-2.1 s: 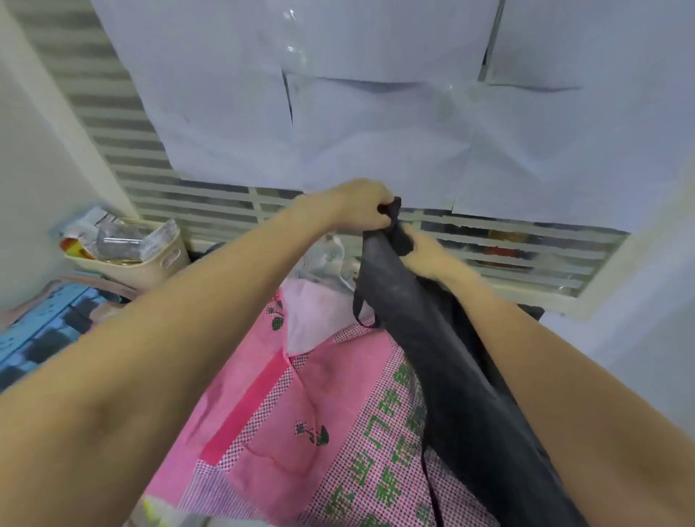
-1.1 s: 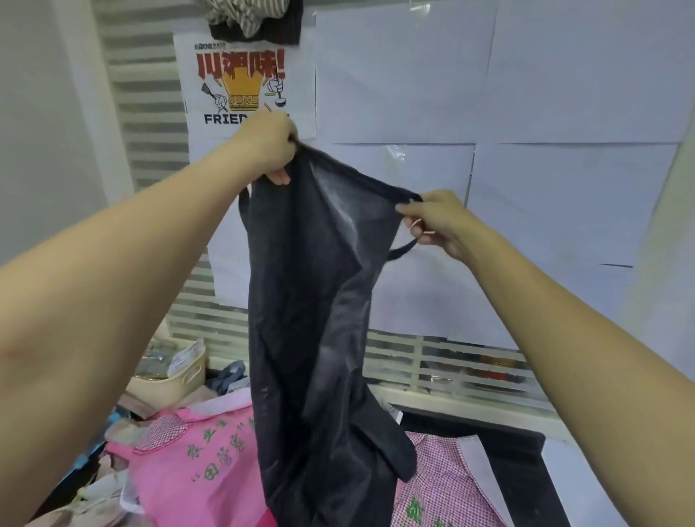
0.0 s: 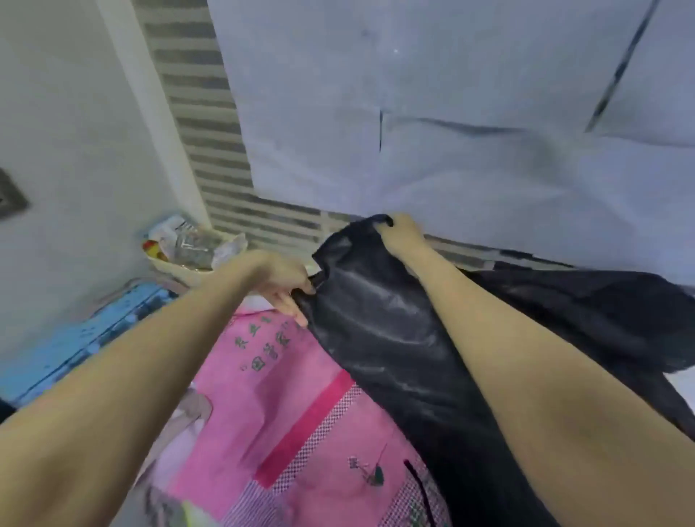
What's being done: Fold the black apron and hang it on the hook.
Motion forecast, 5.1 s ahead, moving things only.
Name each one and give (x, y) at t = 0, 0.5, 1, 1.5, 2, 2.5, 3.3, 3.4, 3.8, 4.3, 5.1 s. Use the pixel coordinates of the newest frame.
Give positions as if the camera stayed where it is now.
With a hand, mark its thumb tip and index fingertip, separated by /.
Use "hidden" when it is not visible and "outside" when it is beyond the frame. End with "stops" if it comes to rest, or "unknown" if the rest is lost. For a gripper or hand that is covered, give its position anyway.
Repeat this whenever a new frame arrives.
black apron: (434, 380) (351, 423) (383, 413) (406, 377) (394, 368) (387, 375) (452, 463) (448, 460) (433, 450) (443, 457) (405, 404)
left hand: (309, 292)/(310, 301) (299, 328)/(277, 334) (318, 294)/(309, 299) (314, 267)/(309, 275) (277, 258)/(274, 272) (318, 264)/(308, 289) (368, 326)/(370, 330) (351, 347)/(354, 349) (351, 375)/(343, 370) (361, 371)/(356, 365) (327, 350)/(324, 346)
right hand: (378, 223)/(370, 229) (326, 293)/(322, 291) (339, 248)/(332, 250) (339, 136)/(337, 132) (297, 153)/(288, 150) (332, 203)/(321, 208) (469, 327)/(469, 335) (438, 314)/(439, 321) (411, 315)/(417, 314) (392, 357)/(397, 367) (366, 264)/(369, 256)

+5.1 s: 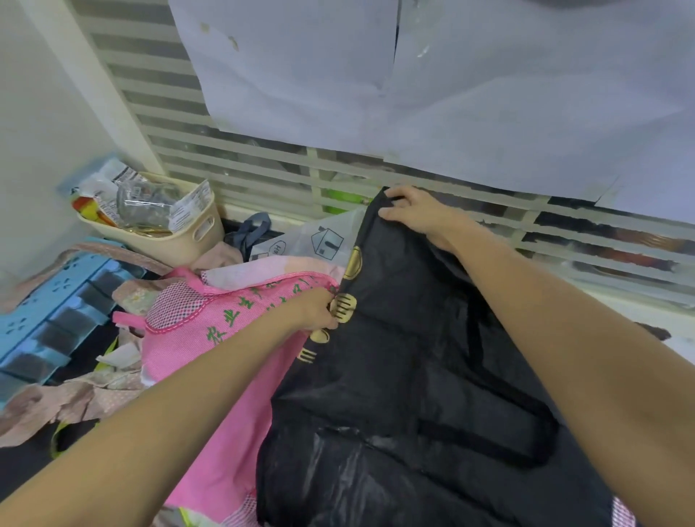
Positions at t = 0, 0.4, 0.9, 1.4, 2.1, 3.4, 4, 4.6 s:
black apron: (434, 391) (421, 404) (419, 415) (429, 393) (452, 402) (467, 441) (482, 430) (479, 424)
left hand: (333, 324)/(329, 322) (315, 319)/(313, 324) (305, 349)/(319, 309) (296, 342)/(312, 306) (301, 379)/(297, 336) (308, 381)/(289, 406) (305, 381)/(307, 373) (324, 382)/(316, 383)
right hand: (378, 213)/(381, 201) (378, 315)/(371, 270) (368, 362)/(381, 291) (428, 297)/(436, 270) (367, 407)/(362, 354) (512, 467)/(498, 445) (525, 412)/(517, 417) (395, 258)/(374, 253)

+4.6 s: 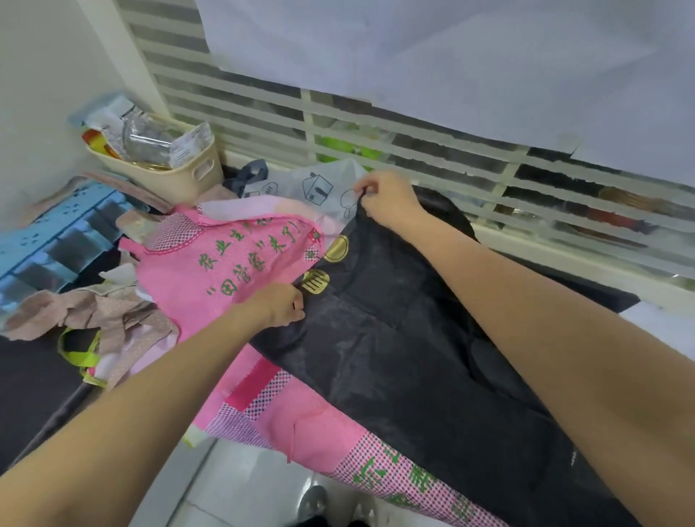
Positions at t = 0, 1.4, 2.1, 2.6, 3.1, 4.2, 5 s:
black apron: (434, 353) (444, 378) (440, 367) (445, 342) (427, 348) (442, 389) (457, 399)
left hand: (300, 310)/(293, 312) (361, 339)/(368, 337) (398, 273)/(407, 266) (392, 215)/(397, 195) (384, 241)/(394, 250) (372, 319)/(366, 323) (358, 287)/(352, 279)
right hand: (370, 195)/(353, 191) (515, 408)/(501, 407) (465, 309)/(479, 301) (470, 211)/(467, 211) (432, 206)/(414, 178) (495, 386)/(492, 368) (498, 335)/(510, 335)

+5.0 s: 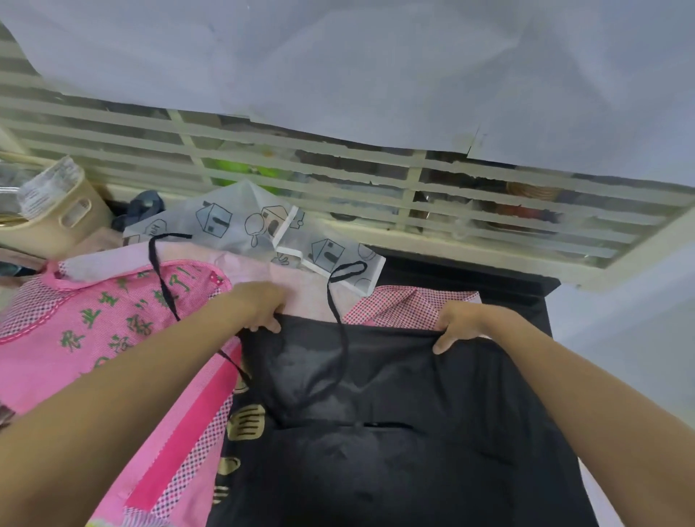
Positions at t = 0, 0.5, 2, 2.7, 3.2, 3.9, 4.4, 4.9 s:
black apron: (396, 429) (382, 417) (385, 409) (385, 404) (382, 402) (379, 401) (388, 401) (427, 409)
left hand: (277, 323)/(271, 314) (267, 270)/(280, 255) (457, 324)/(467, 310) (455, 323)/(453, 305) (459, 315)/(460, 301) (451, 306)/(442, 306) (413, 297)/(402, 298) (303, 258)/(302, 257)
right hand: (431, 348)/(445, 344) (430, 337)/(433, 337) (532, 343)/(535, 347) (521, 324)/(529, 323) (528, 317)/(520, 301) (464, 305)/(454, 300) (411, 310)/(407, 295) (440, 310)/(433, 297)

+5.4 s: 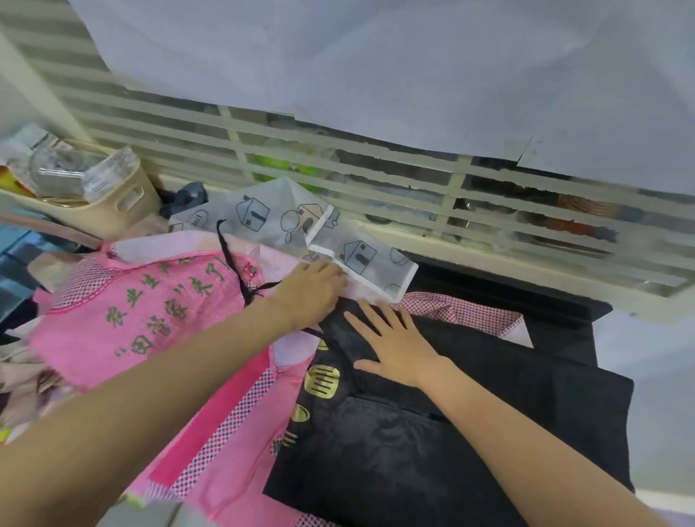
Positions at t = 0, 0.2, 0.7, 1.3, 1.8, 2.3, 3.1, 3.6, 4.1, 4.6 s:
black apron: (440, 435) (436, 434) (445, 439) (445, 433) (442, 418) (451, 411) (470, 444) (473, 447) (457, 449) (466, 477)
left hand: (334, 291)/(348, 271) (340, 340)/(349, 304) (324, 293)/(340, 304) (336, 317)/(354, 308) (331, 284)/(336, 295) (349, 345)/(350, 337) (305, 310)/(319, 308) (345, 415)/(375, 372) (381, 432)/(381, 406) (518, 473)/(524, 411)
right hand: (349, 359)/(348, 306) (361, 369)/(369, 312) (407, 319)/(422, 334) (369, 305)/(372, 316) (365, 324)/(373, 311) (399, 318)/(395, 306) (364, 404)/(356, 384) (360, 465)/(363, 420) (534, 442)/(522, 433) (539, 479)/(522, 449)

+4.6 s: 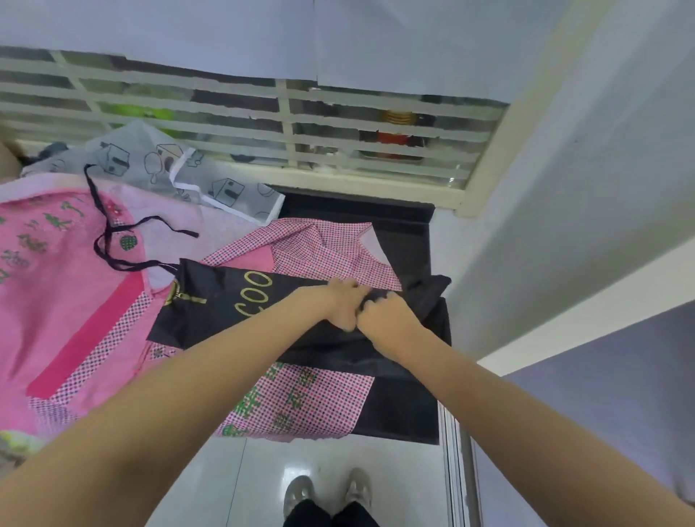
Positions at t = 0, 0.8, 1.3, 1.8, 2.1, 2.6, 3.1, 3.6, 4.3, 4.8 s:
black apron: (315, 337) (331, 313) (342, 321) (330, 330) (301, 297) (285, 304) (305, 311) (301, 307) (291, 313) (273, 321)
left hand: (350, 324)/(361, 285) (366, 252)/(370, 253) (363, 300)/(374, 302) (324, 287)/(323, 281) (288, 253)/(290, 243) (321, 290)/(309, 261) (295, 322)/(283, 290) (239, 358)/(234, 317) (153, 317)/(131, 307) (155, 330)/(134, 327)
right hand: (363, 323)/(356, 309) (418, 294)/(415, 280) (432, 267)/(433, 259) (446, 283)/(446, 285) (443, 298)/(426, 304) (415, 298)/(404, 295) (324, 337)/(326, 299) (298, 347)/(282, 325) (236, 293)/(239, 281) (166, 289)/(176, 275)

